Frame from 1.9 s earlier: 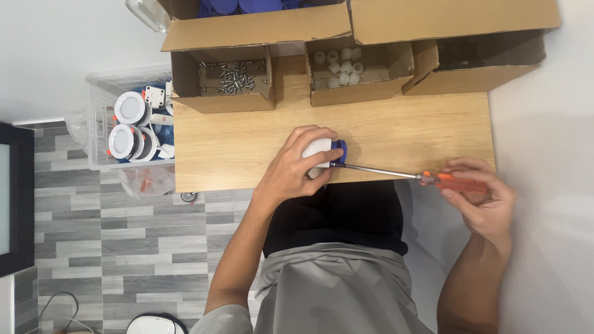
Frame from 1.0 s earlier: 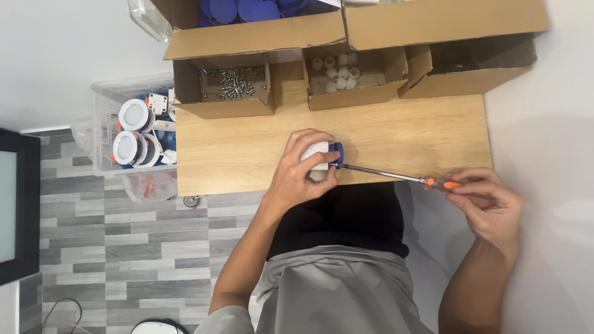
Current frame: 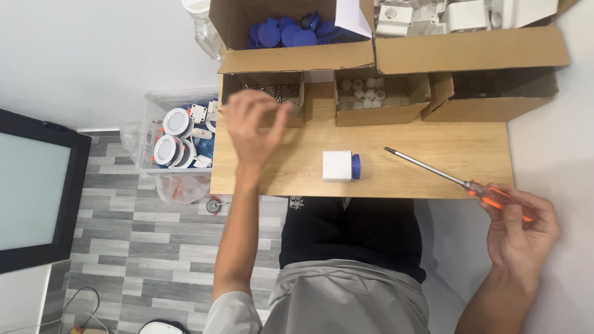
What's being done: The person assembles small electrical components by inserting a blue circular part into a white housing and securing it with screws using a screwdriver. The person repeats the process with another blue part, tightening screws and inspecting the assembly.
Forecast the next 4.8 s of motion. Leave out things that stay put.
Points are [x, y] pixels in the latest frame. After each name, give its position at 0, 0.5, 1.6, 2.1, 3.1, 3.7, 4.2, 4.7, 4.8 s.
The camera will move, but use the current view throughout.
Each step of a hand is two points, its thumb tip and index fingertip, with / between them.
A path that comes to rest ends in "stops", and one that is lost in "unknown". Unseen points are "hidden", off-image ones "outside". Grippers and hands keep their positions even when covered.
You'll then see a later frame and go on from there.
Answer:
orange-handled screwdriver: [466, 185] [462, 189] [441, 196] [434, 200] stops
left hand: [288, 104]/[278, 107] [363, 181]/[351, 153] [361, 182]/[358, 169] [359, 181]/[360, 169] [353, 178]/[360, 170] stops
right hand: [513, 206]/[513, 195] [498, 209]/[507, 201] [481, 206]/[481, 201] [472, 195]/[455, 208] [460, 212]/[464, 196] [459, 208]/[458, 204] [463, 207]/[462, 200] [460, 208]/[460, 203] [458, 214]/[467, 204]

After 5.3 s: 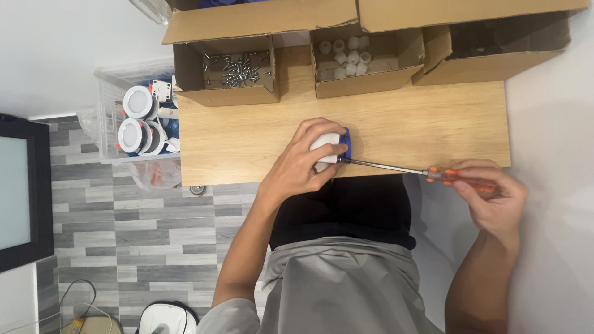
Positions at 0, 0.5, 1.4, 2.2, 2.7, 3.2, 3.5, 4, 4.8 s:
orange-handled screwdriver: [426, 173] [427, 173] [427, 174] [435, 177] [449, 178] [448, 156] [435, 147] [418, 135] [415, 131]
blue lidded socket with black back: [345, 145] [346, 145] [347, 145] [345, 147] [343, 140] [341, 149] [341, 149] [343, 148] [323, 144]
small metal screw: hidden hidden [342, 161] [343, 159] [349, 158] [227, 61] hidden hidden hidden
left hand: [339, 159]/[344, 153] [340, 160]/[346, 153] [341, 162]/[345, 153] [346, 158]/[343, 154] [346, 158]/[342, 157] [227, 61]/[222, 68] [256, 81]/[261, 92] [352, 168]/[354, 129] [341, 171]/[334, 135]
right hand: [455, 181]/[462, 174] [454, 181]/[458, 175] [461, 175]/[458, 171] [461, 193]/[470, 183] [479, 194]/[491, 186] [473, 172]/[485, 166] [458, 161]/[467, 154] [441, 148]/[444, 137] [438, 142]/[443, 131]

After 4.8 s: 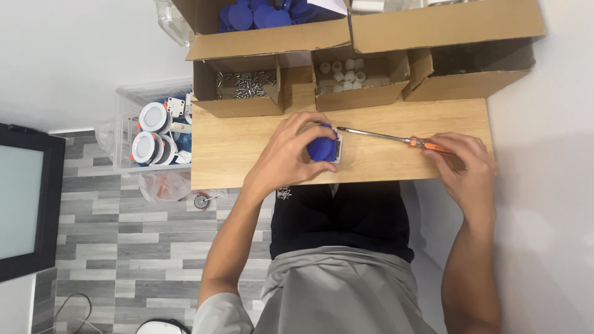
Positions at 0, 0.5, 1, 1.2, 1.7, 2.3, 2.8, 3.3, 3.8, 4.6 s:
orange-handled screwdriver: [407, 140] [411, 135] [411, 135] [411, 135] [413, 132] [424, 113] [374, 14] [366, 2] [329, 2] [328, 24]
blue lidded socket with black back: [322, 147] [351, 168] [359, 155] [317, 110] outside outside outside outside outside outside
thin black gasket: hidden hidden [373, 153] [436, 111] hidden hidden hidden hidden hidden hidden
left hand: [338, 172]/[332, 139] [359, 196]/[350, 163] [364, 175]/[357, 150] [332, 137]/[303, 103] outside outside outside outside outside outside
right hand: [427, 149]/[431, 140] [376, 160]/[377, 148] [383, 147]/[381, 148] [473, 110]/[463, 114] [429, 114]/[428, 106] [422, 126]/[414, 103] [402, 20]/[388, 24] outside/[370, 0] [361, 17]/outside [380, 16]/[337, 22]

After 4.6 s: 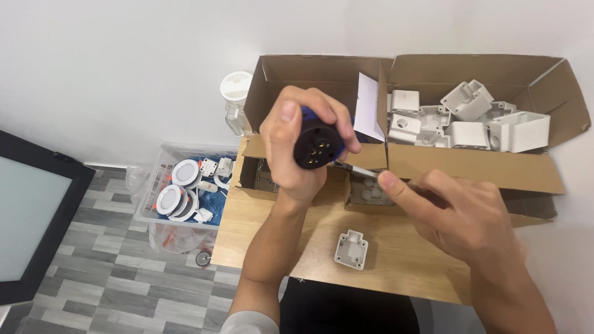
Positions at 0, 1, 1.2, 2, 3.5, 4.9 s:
orange-handled screwdriver: [376, 175] [373, 164] [374, 164] [378, 161] [374, 167] [388, 190]
blue lidded socket with black back: [318, 140] [326, 138] [328, 138] [318, 133] [322, 130] [345, 153]
left hand: [291, 106]/[327, 120] [307, 102]/[339, 120] [305, 103]/[340, 120] [296, 99]/[331, 115] [299, 101]/[336, 109] [315, 126]/[357, 129]
right hand: [419, 175]/[385, 178] [415, 165]/[381, 166] [412, 165]/[380, 165] [410, 168]/[387, 161] [412, 178]/[384, 168] [403, 201]/[384, 177]

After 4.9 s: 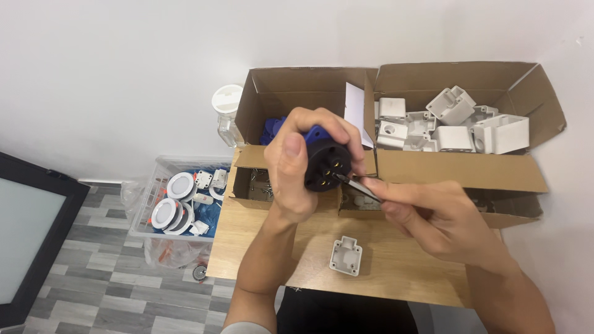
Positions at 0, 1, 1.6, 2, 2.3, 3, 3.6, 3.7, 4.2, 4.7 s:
orange-handled screwdriver: [376, 196] [375, 172] [374, 175] [476, 146] [505, 143] [491, 154] [491, 154] [490, 156] [502, 156] [424, 197]
blue lidded socket with black back: [327, 161] [322, 154] [319, 143] [268, 108] [272, 98] [308, 114] [330, 128] [330, 130] [333, 136] [396, 155]
left hand: [296, 137]/[338, 139] [291, 126]/[333, 131] [300, 120]/[332, 123] [269, 119]/[261, 79] [286, 116]/[268, 75] [317, 153]/[300, 60] [299, 128]/[338, 78] [300, 131]/[333, 73] [300, 126]/[336, 82] [382, 133]/[419, 119]
right hand: [390, 206]/[371, 184] [402, 176]/[383, 165] [383, 188]/[362, 160] [485, 147]/[472, 135] [509, 148]/[497, 127] [501, 157]/[488, 137] [499, 158]/[487, 138] [499, 161]/[485, 139] [505, 162]/[486, 137] [393, 196]/[411, 152]

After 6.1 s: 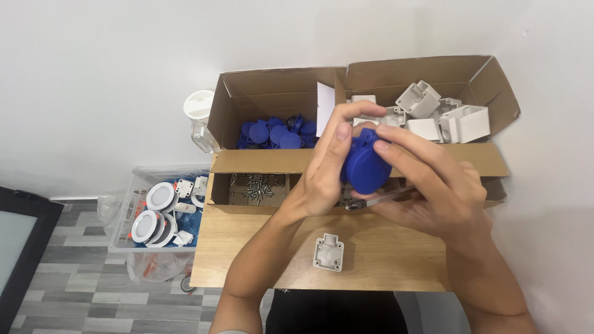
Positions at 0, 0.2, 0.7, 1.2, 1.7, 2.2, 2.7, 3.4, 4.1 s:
orange-handled screwdriver: [390, 195] [389, 193] [420, 188] [399, 187] [422, 179] [429, 182] [413, 186] [406, 196] [416, 208]
left hand: [343, 127]/[381, 115] [346, 130]/[382, 116] [349, 129]/[381, 122] [354, 139]/[382, 121] [339, 138]/[372, 121] [340, 139]/[373, 123] [344, 143]/[375, 122] [353, 151]/[385, 123] [353, 153]/[400, 131]
right hand: [354, 188]/[378, 146] [359, 182]/[380, 145] [383, 196]/[388, 147] [358, 181]/[383, 142] [380, 181]/[406, 137] [402, 177]/[410, 140] [362, 187]/[401, 141] [376, 179]/[388, 146] [381, 182]/[394, 154]

